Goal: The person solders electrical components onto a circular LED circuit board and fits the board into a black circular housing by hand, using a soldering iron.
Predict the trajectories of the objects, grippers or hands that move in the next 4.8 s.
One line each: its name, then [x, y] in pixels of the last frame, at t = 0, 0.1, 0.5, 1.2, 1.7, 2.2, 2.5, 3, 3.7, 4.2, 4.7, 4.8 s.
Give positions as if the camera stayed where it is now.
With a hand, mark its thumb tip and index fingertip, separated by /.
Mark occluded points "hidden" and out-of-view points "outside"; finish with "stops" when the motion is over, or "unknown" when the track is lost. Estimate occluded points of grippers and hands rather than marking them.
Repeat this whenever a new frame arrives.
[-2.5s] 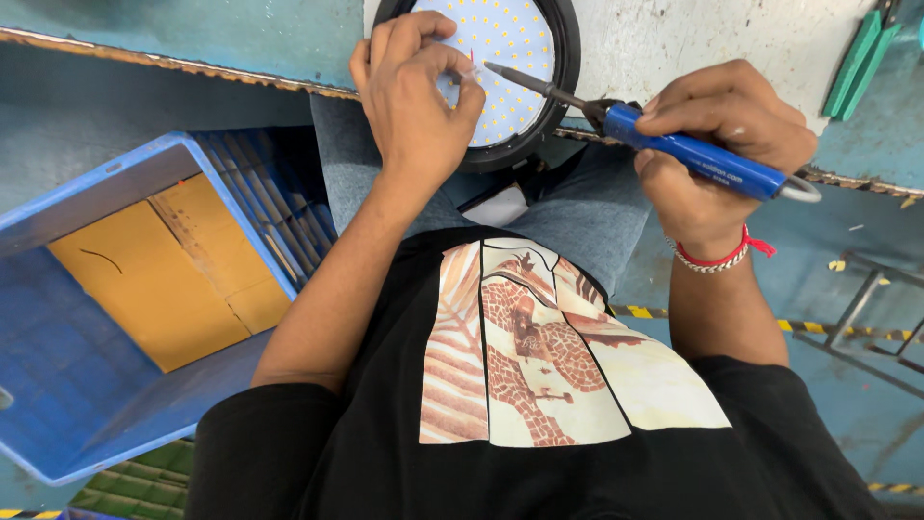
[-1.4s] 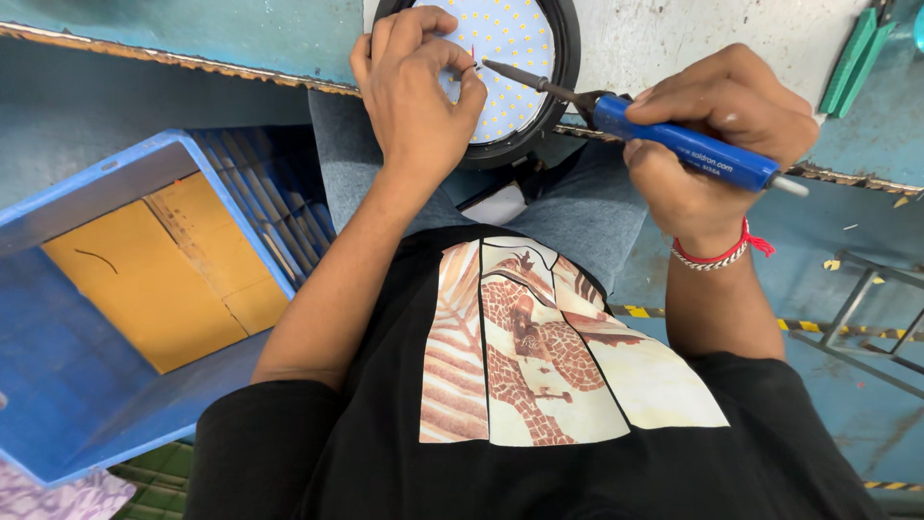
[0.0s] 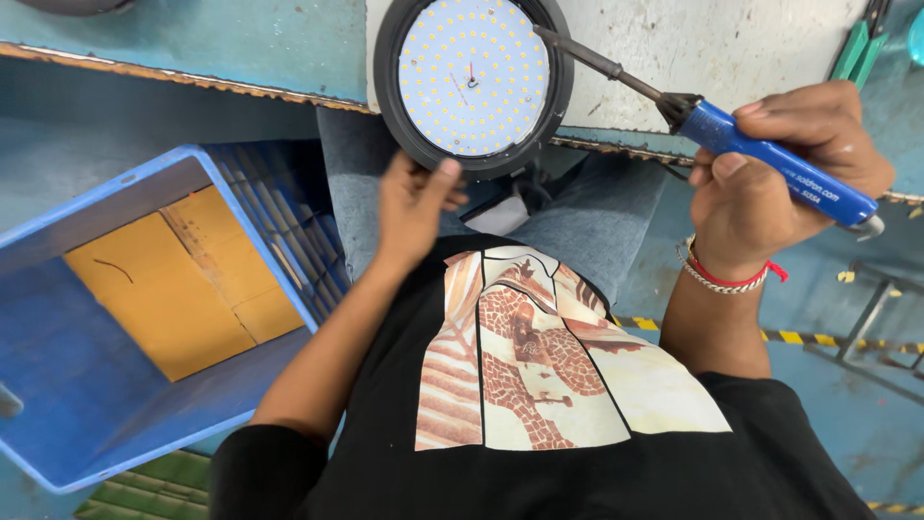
round LED board in black housing: [472, 78] [472, 81] [516, 73] [559, 61] [551, 80] [514, 85] [521, 78] [505, 56] [499, 56] [499, 54] [491, 49] [491, 49]
blue-handled soldering iron: [710, 127] [711, 135] [879, 137] [891, 160] [876, 147] [869, 166] [871, 157] [835, 125] [802, 119] [745, 129] [680, 127] [659, 128]
left hand: [447, 162]/[438, 155] [462, 162]/[455, 152] [450, 41]/[432, 48] [544, 59]/[540, 4] [545, 77]/[532, 58] [507, 97]/[504, 96] [501, 95]/[512, 96] [498, 84]/[502, 83] [492, 69]/[486, 65] [490, 64]/[480, 62] [482, 61]/[471, 58] [480, 60]/[469, 58]
right hand: [738, 144]/[751, 121] [744, 155]/[763, 129] outside/[908, 190] outside [891, 188]/[894, 173] [903, 209]/[905, 192] [923, 201]/outside [884, 158]/[886, 145] [853, 148]/[856, 129] [794, 151]/[798, 126] [700, 136]/[713, 121] [682, 132]/[686, 123]

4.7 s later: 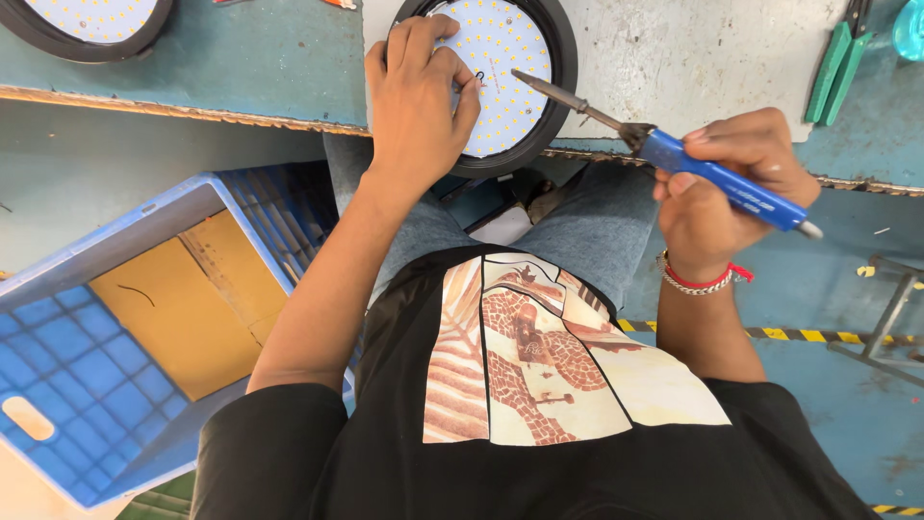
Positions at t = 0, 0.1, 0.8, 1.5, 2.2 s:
blue-handled soldering iron: [664, 150] [643, 151] [609, 153] [605, 159] [823, 116]
right hand: [683, 159]/[696, 144] [666, 155]/[670, 146] [625, 155]/[627, 143] [623, 169]/[623, 148] [832, 149]/[854, 126]

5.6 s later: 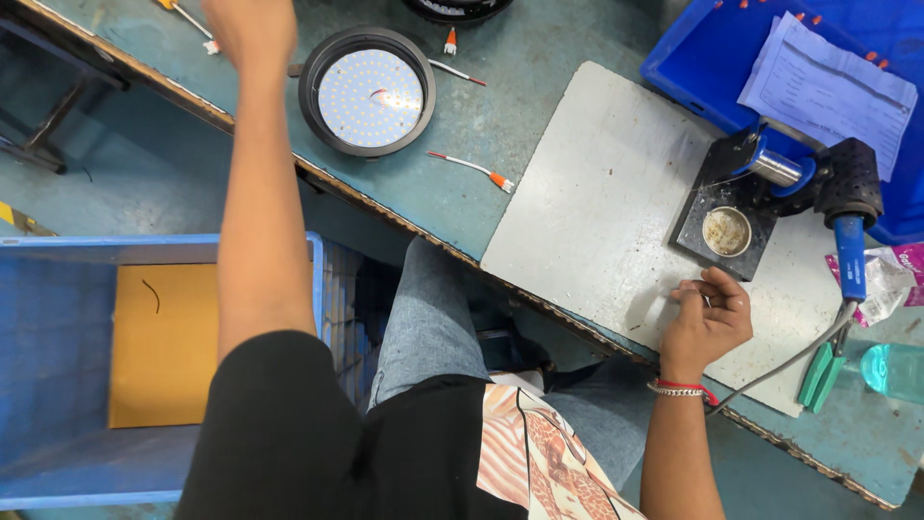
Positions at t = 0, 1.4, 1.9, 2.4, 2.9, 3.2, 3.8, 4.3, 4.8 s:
round LED board in black housing: [368, 94] [595, 279] [596, 279] [618, 283] [627, 322] [629, 329] [639, 335] stops
left hand: outside/[264, 3] [571, 270]/[576, 246] [593, 287]/[597, 284] [593, 292]/[607, 283] [617, 337]/[624, 332] [617, 343]/[624, 336] [617, 342]/[620, 332] [620, 335]/[622, 327] [621, 332]/[621, 325]
right hand: [691, 284]/[708, 272] [651, 279]/[663, 266] [651, 274]/[660, 267] [670, 275]/[677, 272] [691, 313]/[696, 303] [692, 316]/[696, 309] [702, 320]/[707, 312] stops

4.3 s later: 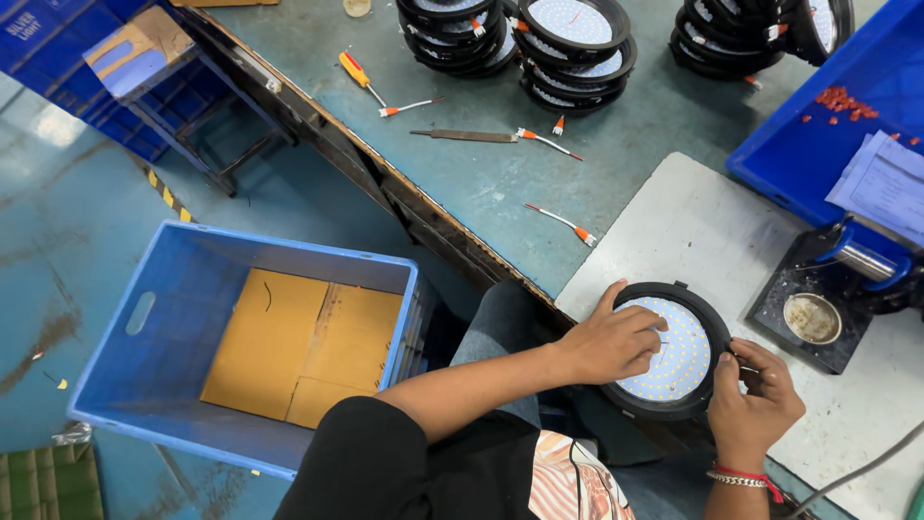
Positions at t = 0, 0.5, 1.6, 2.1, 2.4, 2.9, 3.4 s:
round LED board in black housing: [663, 350] [664, 351] [665, 353] [655, 367] [647, 344] [636, 347] [639, 346]
left hand: [646, 358]/[648, 351] [647, 356]/[647, 350] [650, 355]/[649, 349] [642, 362]/[641, 353] [633, 349]/[633, 339] [625, 349]/[623, 344] [626, 347]/[624, 343]
right hand: [729, 354]/[733, 347] [730, 355]/[733, 348] [733, 357]/[735, 351] [719, 361]/[724, 354] [711, 350]/[715, 345] [700, 350]/[704, 341] [700, 351]/[702, 344]

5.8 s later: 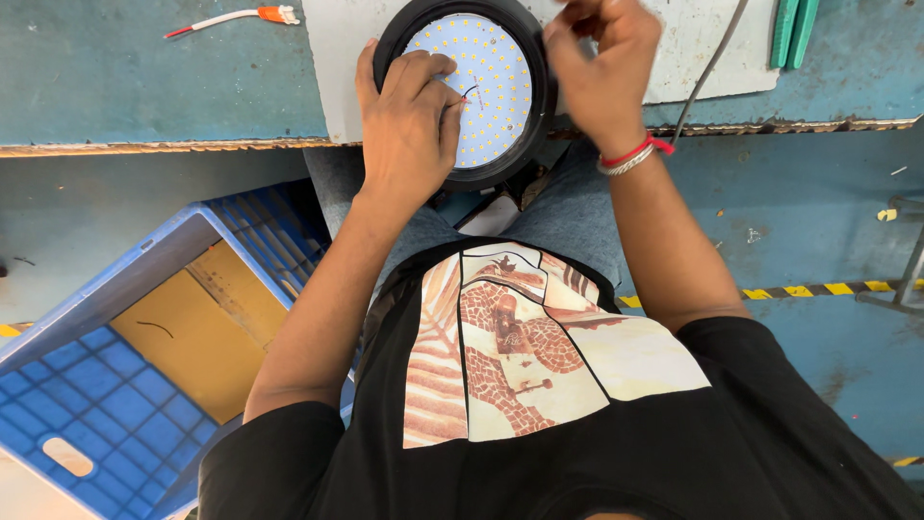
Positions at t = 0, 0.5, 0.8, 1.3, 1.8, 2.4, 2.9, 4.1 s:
round LED board in black housing: [465, 92] [507, 89] [517, 91] [488, 85] [476, 83] [472, 81] [470, 86] [470, 91]
blue-handled soldering iron: hidden hidden hidden [825, 47] [636, 145] [604, 140] [586, 147] [591, 137]
left hand: [459, 101]/[452, 108] [482, 113]/[476, 107] [497, 118]/[490, 108] [475, 116]/[469, 103] [471, 104]/[460, 100] [467, 99]/[456, 90] [468, 104]/[457, 93] [469, 110]/[460, 100]

